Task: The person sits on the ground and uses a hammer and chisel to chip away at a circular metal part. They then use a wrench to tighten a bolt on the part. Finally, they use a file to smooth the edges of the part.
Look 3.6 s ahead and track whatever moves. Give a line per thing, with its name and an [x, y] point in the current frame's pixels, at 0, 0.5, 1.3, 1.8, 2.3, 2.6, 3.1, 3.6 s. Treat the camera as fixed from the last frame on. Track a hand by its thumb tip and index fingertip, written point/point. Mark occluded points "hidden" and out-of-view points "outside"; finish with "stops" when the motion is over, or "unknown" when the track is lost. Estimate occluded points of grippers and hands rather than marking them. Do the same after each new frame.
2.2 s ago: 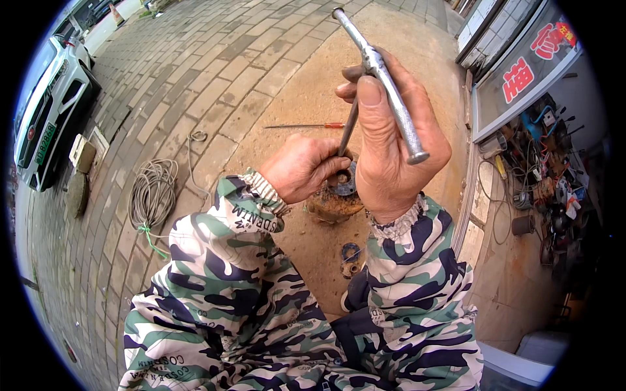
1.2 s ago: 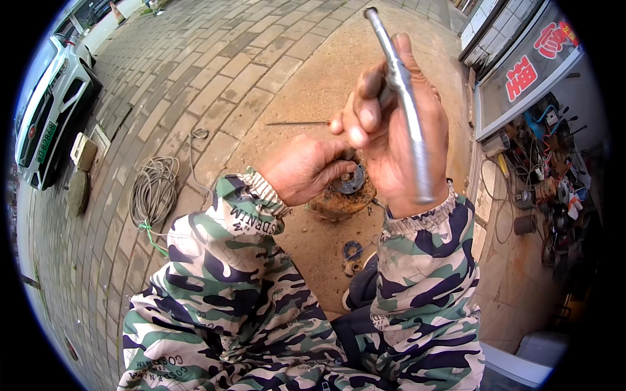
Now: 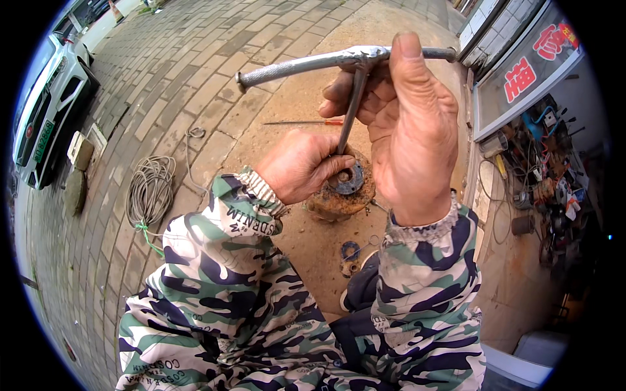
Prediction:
T-handle socket wrench: [353, 106] [358, 123] [358, 104] [353, 101] [359, 100] [373, 100] [396, 112] [473, 177]
left hand: [351, 164]/[347, 158] [351, 165]/[343, 156] [345, 165]/[336, 144] [334, 169]/[333, 146] [341, 170]/[327, 147] [303, 174]/[314, 162] [323, 179]/[322, 173] [258, 161]/[264, 152]
right hand: [421, 35]/[355, 64] [372, 76]/[372, 58] [335, 125]/[353, 122] [330, 119]/[347, 122] [343, 112]/[358, 120] [364, 98]/[373, 114] [399, 92]/[398, 109] [499, 150]/[487, 162]

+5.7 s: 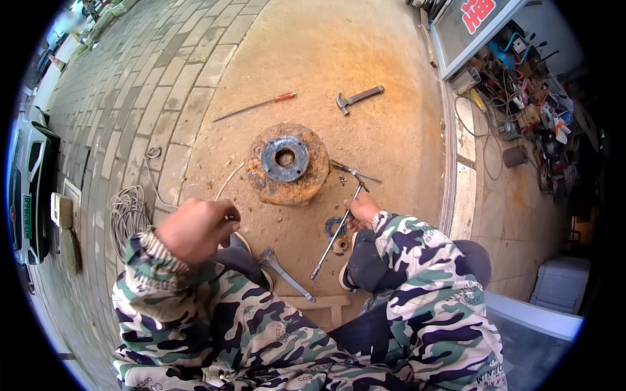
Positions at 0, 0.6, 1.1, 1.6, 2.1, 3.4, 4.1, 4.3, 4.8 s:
small dark bolt: [231, 218] [290, 228] hidden hidden hidden hidden hidden hidden hidden
left hand: [231, 223]/[233, 222] [294, 243]/[287, 233] [295, 290]/[296, 274] [306, 306]/[300, 291] [335, 92]/[297, 115] [529, 167]/[528, 165] [538, 155]/[537, 157] [532, 155]/[531, 157] [553, 150]/[549, 153]
right hand: [347, 200]/[350, 210] [424, 169]/[429, 175] [394, 244]/[398, 237] [384, 224]/[382, 230] [518, 268]/[512, 270] [578, 228]/[575, 231] [569, 185]/[568, 185] stops

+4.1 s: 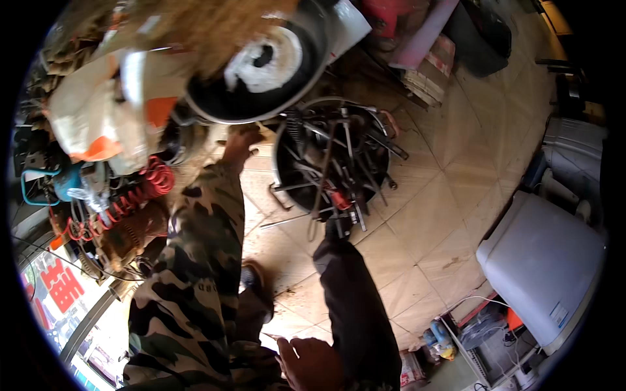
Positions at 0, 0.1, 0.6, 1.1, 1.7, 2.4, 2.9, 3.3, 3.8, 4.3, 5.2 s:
dark torn sandpaper sheet: hidden hidden [233, 262] [329, 363] hidden hidden hidden hidden hidden hidden hidden
left hand: [253, 133]/[261, 130] [260, 125]/[264, 125] [185, 230]/[202, 225] [232, 370]/[281, 342] unknown
right hand: [280, 354]/[285, 344] [302, 352]/[307, 344] [302, 326]/[308, 317] outside/[380, 384] unknown

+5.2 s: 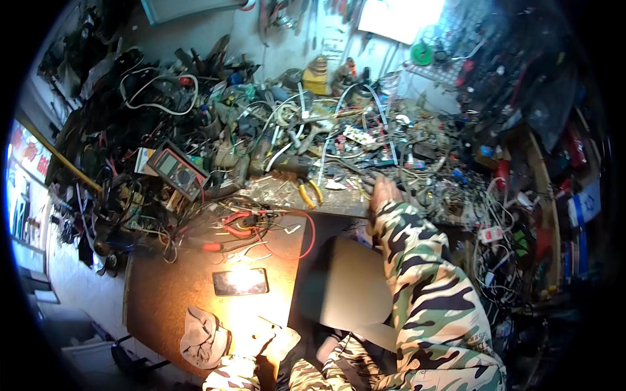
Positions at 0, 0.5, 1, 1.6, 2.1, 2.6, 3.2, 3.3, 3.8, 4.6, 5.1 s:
dark torn sandpaper sheet: [277, 344] [282, 339] outside outside outside [69, 336] [49, 295] [47, 293] [38, 276] [30, 253] [25, 239]
dark metal scissors: [372, 182] [390, 171] [350, 360] [176, 389] [113, 373] [71, 309] [49, 266] [46, 264] [42, 258] [32, 236] [25, 240]
left hand: [278, 319]/[271, 309] [282, 327]/[270, 313] outside/[254, 385] outside outside [71, 340]/[71, 337] [48, 295]/[50, 295] [46, 292]/[47, 292] [37, 276]/[38, 275] [29, 256]/[29, 256] [24, 241]/[26, 242]
right hand: [376, 191]/[379, 185] [386, 170]/[397, 166] [352, 364]/[350, 372] outside [118, 381]/[118, 373] [74, 321]/[76, 316] [49, 274]/[52, 270] [46, 270]/[48, 267] [42, 263]/[44, 260] [31, 239]/[33, 237] [25, 242]/[24, 239]

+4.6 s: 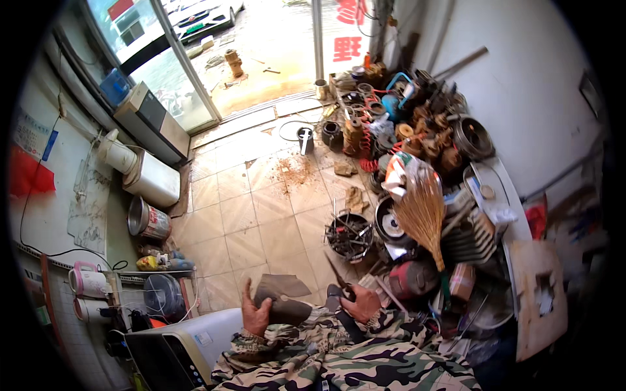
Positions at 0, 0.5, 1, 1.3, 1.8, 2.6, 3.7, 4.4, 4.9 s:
dark torn sandpaper sheet: [282, 297] [246, 173] [244, 115] [252, 120] [258, 119] [260, 126] [310, 97] stops
dark metal scissors: [340, 280] [243, 173] [228, 112] [243, 115] [252, 111] [254, 123] [304, 93] stops
small rusty metal fastener: hidden hidden hidden hidden [291, 162] [279, 130] [346, 106] hidden hidden
left hand: [268, 300]/[255, 282] [238, 178]/[243, 183] [235, 108]/[242, 115] [248, 115]/[250, 121] [257, 114]/[255, 117] [257, 122]/[255, 126] [306, 93]/[305, 96] [308, 95]/[302, 95] [311, 95]/[305, 95]
right hand: [338, 299]/[346, 291] [242, 187]/[248, 177] [252, 111]/[256, 105] [278, 132]/[281, 132] [289, 163]/[293, 162] [276, 129]/[277, 131] [346, 106]/[347, 106] [357, 117]/[359, 118] [354, 113]/[355, 114]

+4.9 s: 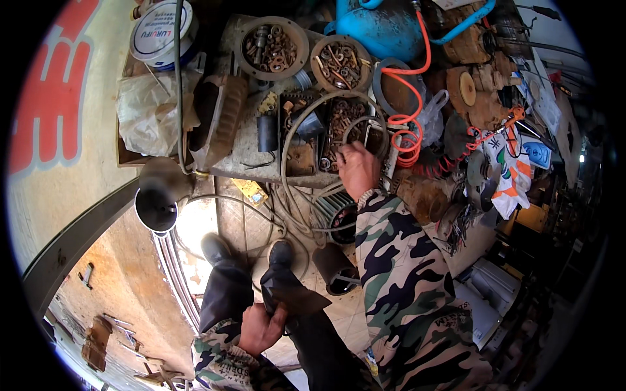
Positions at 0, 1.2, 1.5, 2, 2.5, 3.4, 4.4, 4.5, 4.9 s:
dark torn sandpaper sheet: [300, 302] [299, 300] [301, 299] [307, 301] [306, 296] [305, 298] [291, 297] stops
dark metal scissors: [271, 307] [272, 299] [273, 297] [278, 297] [280, 289] [282, 289] [266, 296] stops
left hand: [284, 306]/[277, 319] [288, 300]/[279, 313] [287, 299]/[279, 312] [292, 299]/[282, 313] [292, 295]/[281, 304] [297, 296]/[285, 303] [279, 300]/[273, 310] stops
right hand: [341, 154]/[345, 152] [356, 130]/[357, 118] [355, 153]/[354, 146] [341, 178]/[335, 165] [340, 153]/[348, 125] [334, 136]/[341, 132] [293, 58]/[292, 54] [300, 57]/[299, 52] [302, 55]/[299, 49]

